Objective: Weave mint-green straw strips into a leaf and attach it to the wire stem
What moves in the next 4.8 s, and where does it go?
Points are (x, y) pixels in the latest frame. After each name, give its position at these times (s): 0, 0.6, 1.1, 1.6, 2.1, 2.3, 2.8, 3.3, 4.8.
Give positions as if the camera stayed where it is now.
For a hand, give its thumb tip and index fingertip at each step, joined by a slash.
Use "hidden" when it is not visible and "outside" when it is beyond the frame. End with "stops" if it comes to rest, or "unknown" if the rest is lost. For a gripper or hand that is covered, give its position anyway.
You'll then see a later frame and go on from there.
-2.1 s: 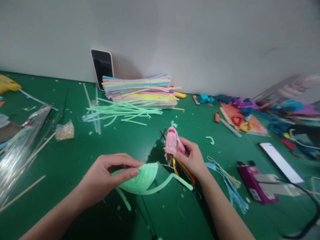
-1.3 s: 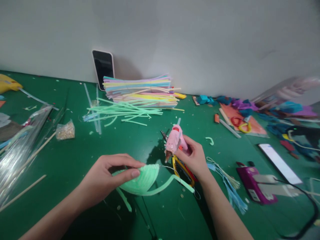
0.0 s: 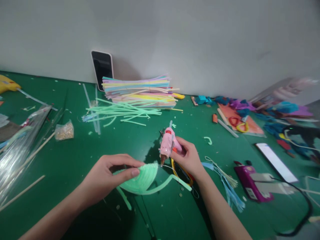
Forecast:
mint-green woven leaf on wire stem: (141, 180) (140, 180) (141, 180) (140, 179) (141, 181) (140, 179) (136, 177) (134, 174) (131, 182)
pink hot glue gun: (169, 142) (167, 144) (167, 143) (171, 143) (169, 142) (170, 142) (176, 133) stops
left hand: (141, 170)/(144, 168) (140, 170)/(144, 167) (139, 171)/(143, 168) (140, 170)/(144, 167) (140, 170)/(144, 167) (138, 170)/(142, 167) (138, 166)/(139, 164) (140, 166)/(142, 160) (145, 173)/(144, 172)
right hand: (167, 152)/(171, 151) (165, 153)/(169, 151) (166, 152)/(169, 151) (169, 152)/(171, 149) (167, 152)/(169, 150) (169, 153)/(171, 151) (175, 139)/(180, 135) (168, 161)/(168, 162) (146, 176)/(142, 172)

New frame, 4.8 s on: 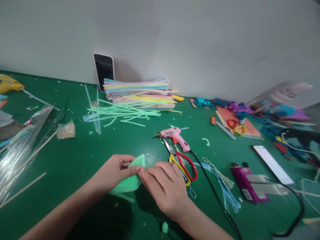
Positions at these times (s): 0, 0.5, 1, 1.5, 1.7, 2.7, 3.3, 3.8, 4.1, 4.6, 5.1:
mint-green woven leaf on wire stem: (130, 180) (129, 179) (129, 178) (127, 181) (126, 181) (129, 169) (127, 169) (127, 174) (126, 177) (123, 178) (124, 179)
left hand: (143, 171)/(143, 171) (143, 169)/(141, 169) (142, 166)/(139, 170) (141, 168)/(138, 169) (140, 167)/(137, 170) (137, 162)/(134, 162) (137, 162)/(132, 164) (137, 166)/(134, 168) (138, 169)/(133, 171) (137, 167)/(135, 169) (139, 168)/(134, 173)
right hand: (144, 175)/(141, 170) (145, 171)/(144, 170) (150, 163)/(149, 174) (138, 174)/(142, 187) (135, 174)/(140, 187) (136, 166)/(135, 169) (133, 170)/(134, 173) (132, 169)/(134, 175) (132, 170)/(134, 177) (133, 182)/(136, 183) (133, 159)/(139, 161)

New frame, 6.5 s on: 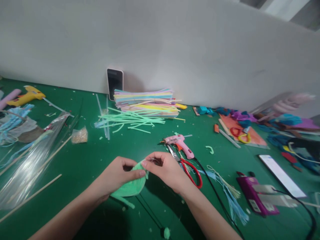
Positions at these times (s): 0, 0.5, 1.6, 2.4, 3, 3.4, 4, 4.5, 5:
mint-green woven leaf on wire stem: (132, 184) (132, 185) (133, 184) (131, 184) (132, 185) (133, 185) (133, 184) (131, 177) (130, 179)
left hand: (146, 174)/(140, 179) (149, 178)/(142, 182) (147, 178)/(141, 182) (146, 178)/(140, 181) (148, 178)/(143, 181) (149, 177)/(144, 181) (148, 175)/(144, 178) (145, 166)/(138, 170) (145, 167)/(143, 167)
right hand: (141, 162)/(142, 164) (148, 152)/(145, 154) (148, 159)/(149, 163) (154, 156)/(154, 160) (152, 161)/(149, 161) (154, 161)/(152, 163) (154, 162)/(153, 164) (157, 157)/(157, 158) (146, 169)/(147, 170)

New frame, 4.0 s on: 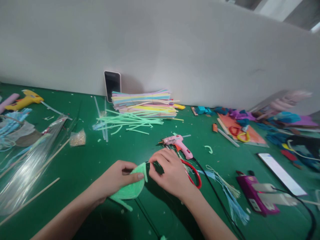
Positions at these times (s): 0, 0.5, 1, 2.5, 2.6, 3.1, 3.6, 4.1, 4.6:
mint-green woven leaf on wire stem: (131, 186) (128, 179) (128, 181) (121, 154) (121, 155) (116, 154) (112, 151) (104, 147) (121, 153)
left hand: (146, 177)/(142, 180) (143, 167)/(136, 171) (143, 168)/(141, 168) (113, 141)/(115, 141) (112, 142)/(113, 142) (107, 140)/(107, 139) (104, 139)/(103, 135) (100, 136)/(101, 129) (133, 156)/(134, 144)
right hand: (152, 163)/(151, 165) (154, 158)/(155, 159) (144, 171)/(145, 172) (134, 174)/(140, 152) (136, 175)/(135, 161) (126, 198)/(117, 192) (118, 208)/(110, 205) (128, 188)/(125, 179) (155, 154)/(149, 152)

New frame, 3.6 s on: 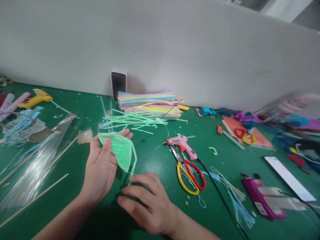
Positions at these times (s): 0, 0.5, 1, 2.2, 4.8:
mint-green woven leaf on wire stem: (121, 149) (113, 145) (129, 151) (110, 146) (112, 160)
pink hot glue gun: (181, 143) (181, 143) (181, 143) (192, 138) (168, 159)
left hand: (113, 137)/(113, 133) (109, 134)/(110, 128) (141, 155)/(140, 143) (128, 145)/(125, 145) (132, 159)/(126, 167)
right hand: (126, 204)/(119, 201) (135, 186)/(132, 177) (162, 153)/(155, 151) (187, 144)/(195, 142) (156, 165)/(158, 169)

